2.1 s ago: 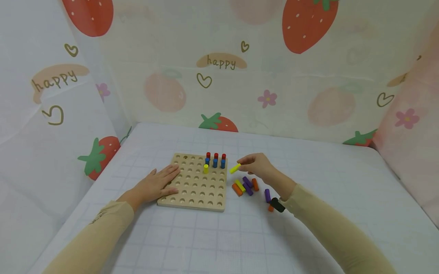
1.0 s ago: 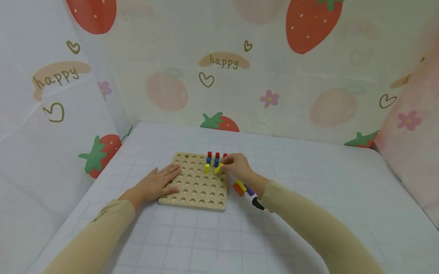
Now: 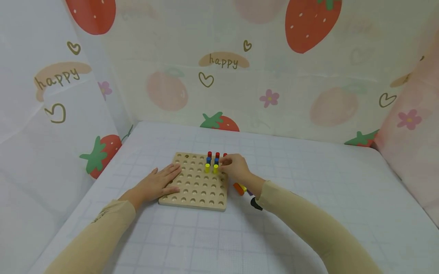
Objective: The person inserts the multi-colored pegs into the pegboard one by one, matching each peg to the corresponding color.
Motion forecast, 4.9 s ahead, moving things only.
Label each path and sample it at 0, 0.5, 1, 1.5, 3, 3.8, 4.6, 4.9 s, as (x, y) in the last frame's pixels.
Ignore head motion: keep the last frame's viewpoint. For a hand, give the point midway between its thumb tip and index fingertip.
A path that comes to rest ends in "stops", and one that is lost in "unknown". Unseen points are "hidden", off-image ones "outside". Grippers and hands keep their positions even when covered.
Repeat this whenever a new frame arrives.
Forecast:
yellow peg: (244, 187) (244, 187) (244, 187) (241, 185) (237, 170) (227, 167) (224, 170) (224, 170)
right hand: (216, 163) (227, 167) (235, 177) (235, 180) (233, 166) (225, 163) (222, 164) (229, 163)

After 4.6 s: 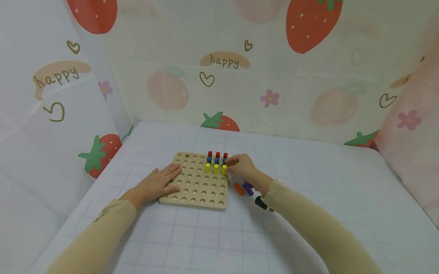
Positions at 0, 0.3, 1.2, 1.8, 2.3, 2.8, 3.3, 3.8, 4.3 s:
orange peg: (258, 186) (258, 186) (258, 186) (258, 184) (258, 184) (259, 183) (258, 180) (251, 174) (241, 170)
right hand: (222, 164) (229, 163) (249, 171) (250, 177) (250, 180) (251, 181) (252, 175) (247, 169) (237, 165)

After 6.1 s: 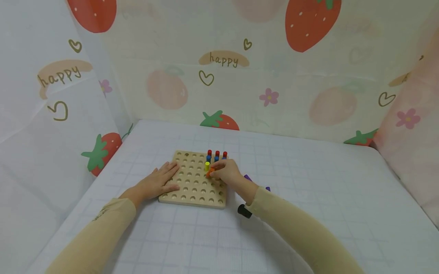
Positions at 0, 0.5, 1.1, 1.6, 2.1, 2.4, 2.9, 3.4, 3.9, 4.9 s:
orange peg: (238, 188) (238, 188) (238, 188) (238, 188) (238, 188) (238, 188) (238, 188) (238, 188) (242, 186) (241, 178)
right hand: (208, 168) (206, 167) (205, 166) (211, 165) (229, 166) (231, 175) (230, 180) (231, 184) (234, 184) (234, 172)

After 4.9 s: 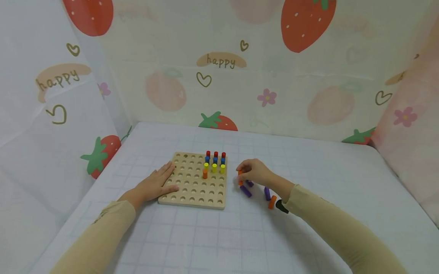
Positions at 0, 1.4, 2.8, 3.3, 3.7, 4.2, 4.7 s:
orange peg: (240, 178) (221, 172) (215, 174) stops
right hand: (233, 172) (218, 167) (214, 168) (221, 169) (241, 169) (255, 179) (263, 191)

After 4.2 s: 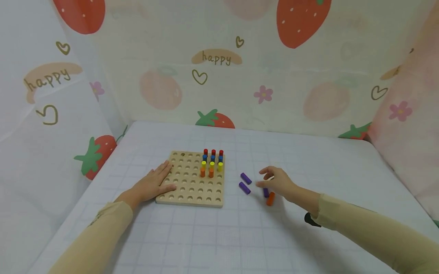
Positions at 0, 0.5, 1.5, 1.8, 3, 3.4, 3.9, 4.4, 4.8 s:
orange peg: (271, 199) (270, 200) (269, 197) (268, 194) (253, 168) (240, 166) (228, 169) (225, 171) (224, 171)
right hand: (253, 176) (261, 189) (261, 194) (260, 190) (249, 164) (239, 162) (227, 165) (223, 167) (222, 167)

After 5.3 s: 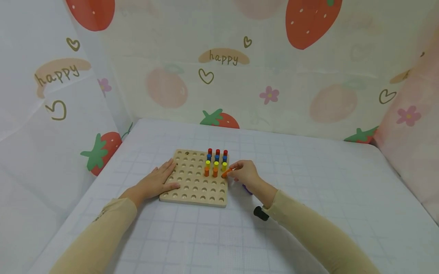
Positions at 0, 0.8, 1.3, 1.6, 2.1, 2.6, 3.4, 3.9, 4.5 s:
purple peg: (265, 192) (265, 192) (265, 192) (265, 192) (263, 189) (264, 190) (261, 184) (256, 182) (244, 178)
right hand: (225, 169) (234, 166) (249, 170) (253, 177) (255, 185) (255, 187) (252, 178) (249, 175) (239, 172)

